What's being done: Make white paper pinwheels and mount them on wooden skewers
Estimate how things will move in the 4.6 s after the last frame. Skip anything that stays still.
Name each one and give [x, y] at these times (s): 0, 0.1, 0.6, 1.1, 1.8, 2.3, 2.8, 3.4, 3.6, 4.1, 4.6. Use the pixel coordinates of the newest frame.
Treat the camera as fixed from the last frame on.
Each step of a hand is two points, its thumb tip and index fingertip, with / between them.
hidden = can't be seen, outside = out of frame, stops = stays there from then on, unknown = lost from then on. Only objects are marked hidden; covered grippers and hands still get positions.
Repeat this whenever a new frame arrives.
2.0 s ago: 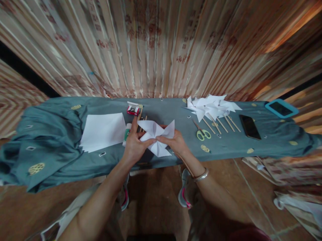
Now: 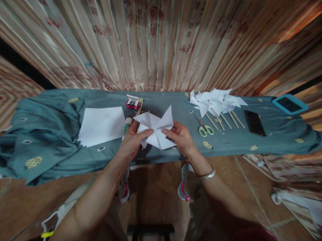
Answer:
white paper pinwheel: [155, 129] [156, 130] [156, 129] [156, 129] [158, 128] [158, 127] [160, 129] [160, 128] [159, 129] [161, 128] [163, 130]
left hand: [156, 131]/[149, 119] [156, 131]/[149, 120] [157, 131]/[149, 122] [157, 130]/[149, 120] [159, 130]/[151, 118] [160, 128]/[153, 118] [162, 133]/[156, 119] [153, 123]/[155, 126] [148, 120]/[151, 123] [152, 128]/[152, 126] [149, 128]/[150, 122]
right hand: [162, 131]/[162, 124] [162, 130]/[162, 123] [163, 129]/[162, 123] [161, 130]/[162, 124] [158, 133]/[163, 121] [159, 128]/[163, 118] [162, 127]/[167, 118] [162, 127]/[164, 121] [161, 129]/[164, 121] [163, 129]/[164, 123] [164, 129]/[166, 124]

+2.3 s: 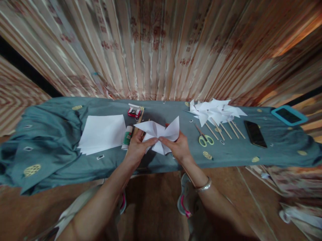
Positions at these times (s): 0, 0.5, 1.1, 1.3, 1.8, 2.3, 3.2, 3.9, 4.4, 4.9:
white paper pinwheel: [158, 137] [160, 138] [160, 137] [159, 139] [161, 138] [162, 140] [161, 143] stops
left hand: [160, 138]/[154, 128] [162, 143]/[156, 129] [153, 133]/[155, 135] [148, 130]/[152, 132] [152, 138]/[152, 135] [149, 139]/[150, 132] unknown
right hand: [159, 138]/[164, 127] [162, 137]/[167, 127] [162, 137]/[164, 130] [161, 139]/[164, 130] [162, 139]/[164, 132] [164, 139]/[166, 133] [163, 143]/[165, 136] stops

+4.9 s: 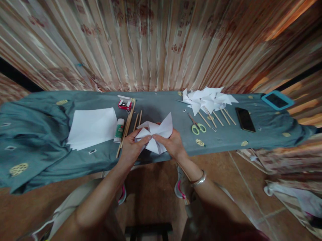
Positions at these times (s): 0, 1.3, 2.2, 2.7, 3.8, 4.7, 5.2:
left hand: [153, 136]/[148, 129] [143, 129]/[146, 127] [153, 134]/[148, 127] [153, 133]/[150, 129] [152, 133]/[149, 128] [157, 140]/[157, 139] [157, 136]/[153, 137]

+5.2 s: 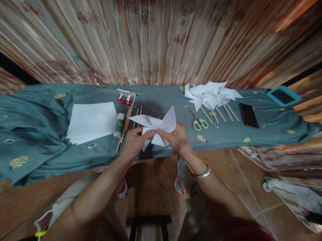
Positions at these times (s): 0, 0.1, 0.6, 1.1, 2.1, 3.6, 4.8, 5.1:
white paper pinwheel: [156, 129] [156, 129] [154, 128] [152, 127] [150, 124] [154, 126] [155, 127] [156, 127]
left hand: [157, 131]/[154, 132] [156, 131]/[153, 134] [154, 129]/[152, 132] [155, 127]/[151, 127] [150, 124]/[148, 123] [156, 126]/[154, 126] [157, 129]/[154, 129] [157, 128]/[156, 129]
right hand: [156, 130]/[159, 122] [155, 130]/[159, 122] [153, 131]/[158, 122] [161, 125]/[160, 120] [170, 115]/[167, 114] [158, 127]/[167, 108] [156, 127]/[159, 121] [156, 127]/[159, 121]

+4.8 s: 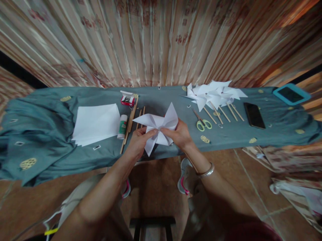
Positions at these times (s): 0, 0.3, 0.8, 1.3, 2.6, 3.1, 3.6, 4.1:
white paper pinwheel: [158, 129] [159, 129] [158, 128] [157, 128] [93, 102] [98, 103] [105, 105] [132, 107]
left hand: [161, 131]/[158, 130] [160, 130]/[160, 131] [161, 131]/[158, 132] [160, 131]/[156, 135] [92, 103]/[94, 106] [96, 103]/[101, 107] [105, 105]/[108, 109] [132, 109]/[132, 113]
right hand: [159, 128]/[162, 122] [160, 128]/[162, 122] [160, 128]/[163, 121] [159, 129]/[162, 122] [137, 112]/[133, 112] [137, 111]/[134, 111] [141, 109]/[139, 109] [152, 109]/[152, 109]

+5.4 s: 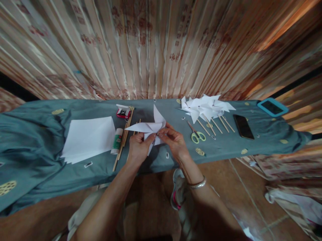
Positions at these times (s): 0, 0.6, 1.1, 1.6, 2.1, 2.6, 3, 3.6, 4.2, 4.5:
white paper pinwheel: [155, 131] [153, 131] [151, 133] [150, 135] [153, 137] stops
small metal pin: [157, 134] [156, 135] [154, 137] [152, 137] [153, 139] [152, 138] hidden hidden hidden hidden
right hand: [158, 134]/[159, 134] [157, 135]/[157, 136] [155, 137]/[155, 138] [153, 137]/[158, 127] [154, 139]/[160, 123] [153, 137]/[159, 126] [153, 137]/[159, 126] [154, 137]/[158, 127] stops

